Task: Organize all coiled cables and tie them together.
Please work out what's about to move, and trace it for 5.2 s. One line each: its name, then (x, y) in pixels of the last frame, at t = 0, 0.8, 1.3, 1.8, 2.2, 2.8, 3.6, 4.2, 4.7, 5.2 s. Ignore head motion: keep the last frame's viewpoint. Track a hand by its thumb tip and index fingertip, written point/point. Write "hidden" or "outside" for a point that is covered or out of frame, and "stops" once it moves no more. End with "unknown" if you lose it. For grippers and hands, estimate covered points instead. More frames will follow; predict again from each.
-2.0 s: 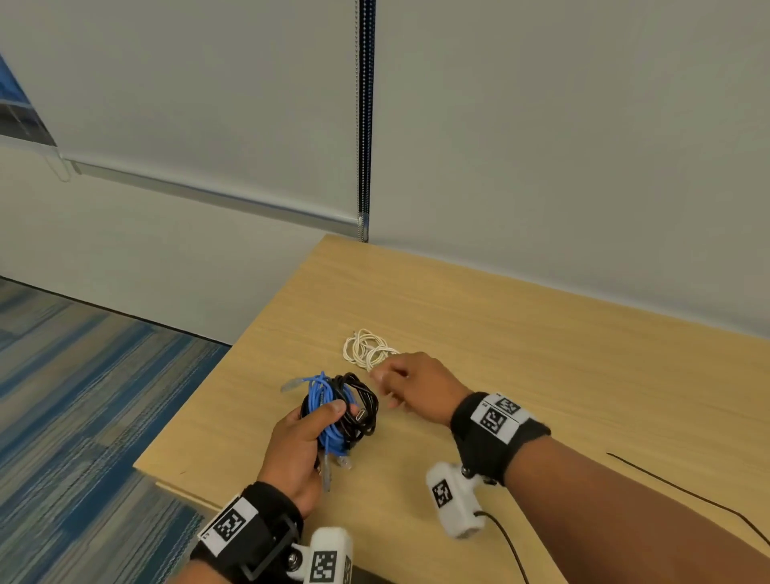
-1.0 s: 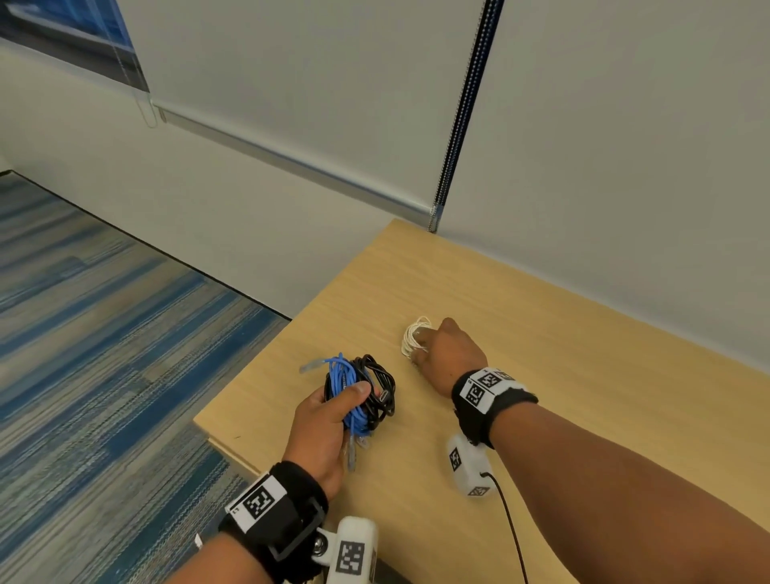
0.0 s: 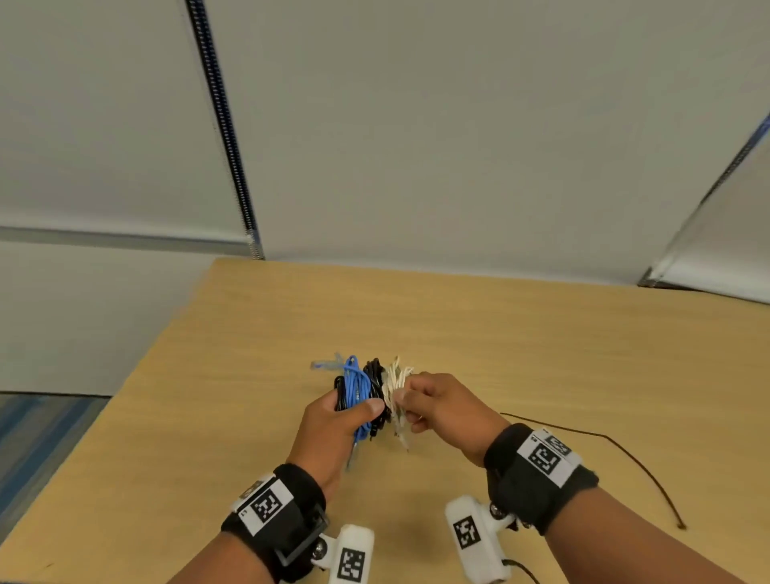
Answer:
bundle of blue and black coiled cables: (361, 394) (451, 383) (442, 387) (435, 382) (430, 379) (427, 380) (429, 383) (447, 412) (443, 412) (440, 412)
white coiled cable: (397, 390) (478, 389) (472, 403) (469, 401) (465, 396) (463, 402) (467, 406) (483, 419) (480, 422) (480, 441)
black zip tie: (611, 441) (611, 441) (611, 441) (551, 429) (511, 418) (500, 416) (481, 419) (531, 466) (531, 471) (521, 491)
left hand: (377, 400)/(375, 395) (486, 409)/(469, 401) (467, 405)/(450, 402) (459, 399)/(439, 397) (453, 394)/(434, 397) (449, 397)/(430, 397) (450, 401)/(434, 404) (436, 409)/(452, 407) (436, 397)/(440, 412) (418, 412)/(428, 416)
right hand: (395, 392)/(418, 414) (479, 393)/(487, 405) (490, 390)/(504, 397) (588, 430)/(578, 428) (554, 418)/(552, 431) (539, 414)/(540, 428) (516, 415)/(500, 418) (503, 413)/(484, 416) (496, 425)/(480, 419) (453, 408)/(482, 428)

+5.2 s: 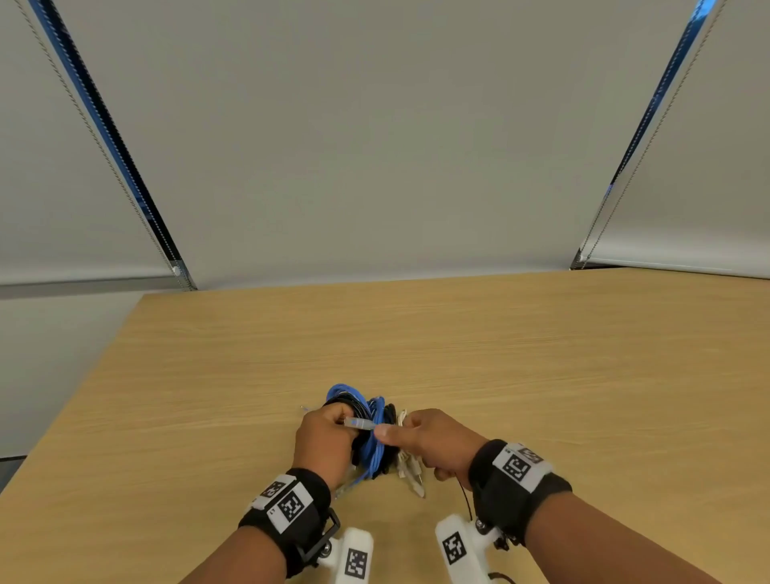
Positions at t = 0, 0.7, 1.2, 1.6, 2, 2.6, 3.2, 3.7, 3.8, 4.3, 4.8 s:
white coiled cable: (408, 455) (410, 459) (411, 461) (404, 455) (395, 448) (389, 432) (394, 433) stops
black zip tie: (464, 494) (440, 482) (424, 474) (416, 453) (408, 432) (367, 363) (356, 363) (357, 374) (358, 375) stops
left hand: (349, 432)/(354, 437) (352, 430)/(363, 439) (344, 436)/(363, 433) (331, 420)/(357, 418) (337, 412)/(347, 403) (342, 395)/(343, 395) (356, 381)/(356, 373) (361, 385)/(358, 385) stops
right hand: (376, 426)/(410, 441) (358, 418)/(375, 385) (366, 416)/(382, 399) (403, 435)/(392, 406) (414, 382)/(399, 428) (372, 377)/(375, 388) (366, 367)/(363, 355) (371, 375)/(362, 373) (372, 375)/(362, 373) (377, 376)/(367, 374) (374, 379)/(365, 381)

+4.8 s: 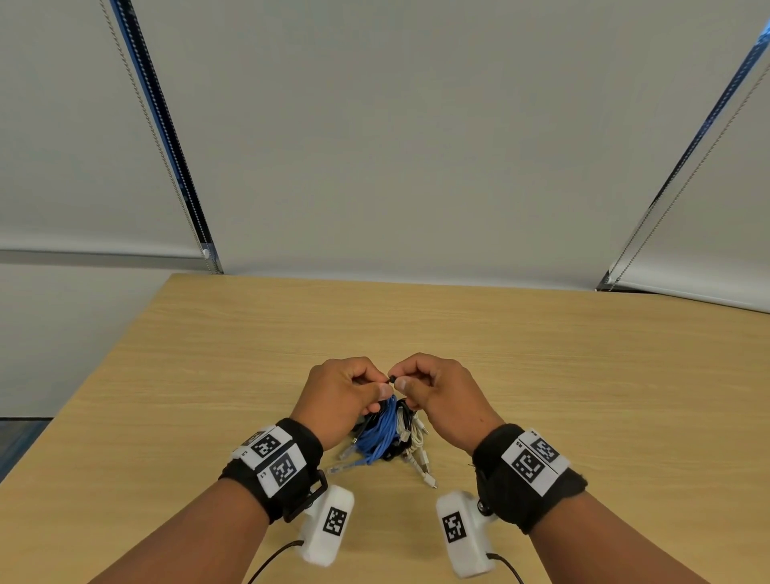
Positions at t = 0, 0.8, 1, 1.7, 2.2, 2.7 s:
bundle of blue and black coiled cables: (381, 431) (379, 432) (379, 430) (382, 430) (381, 429) (384, 402)
white coiled cable: (416, 442) (415, 444) (413, 439) (415, 439) (414, 440) (418, 398)
black zip tie: (392, 379) hidden hidden hidden hidden (391, 353)
left hand: (387, 388)/(386, 390) (380, 388)/(385, 388) (384, 386)/(387, 383) (387, 404)/(396, 390) (388, 390)/(384, 397) (391, 369)/(378, 377)
right hand: (400, 380)/(391, 381) (386, 393)/(391, 395) (389, 385)/(394, 395) (397, 383)/(405, 401) (392, 374)/(391, 385) (418, 281)/(412, 300)

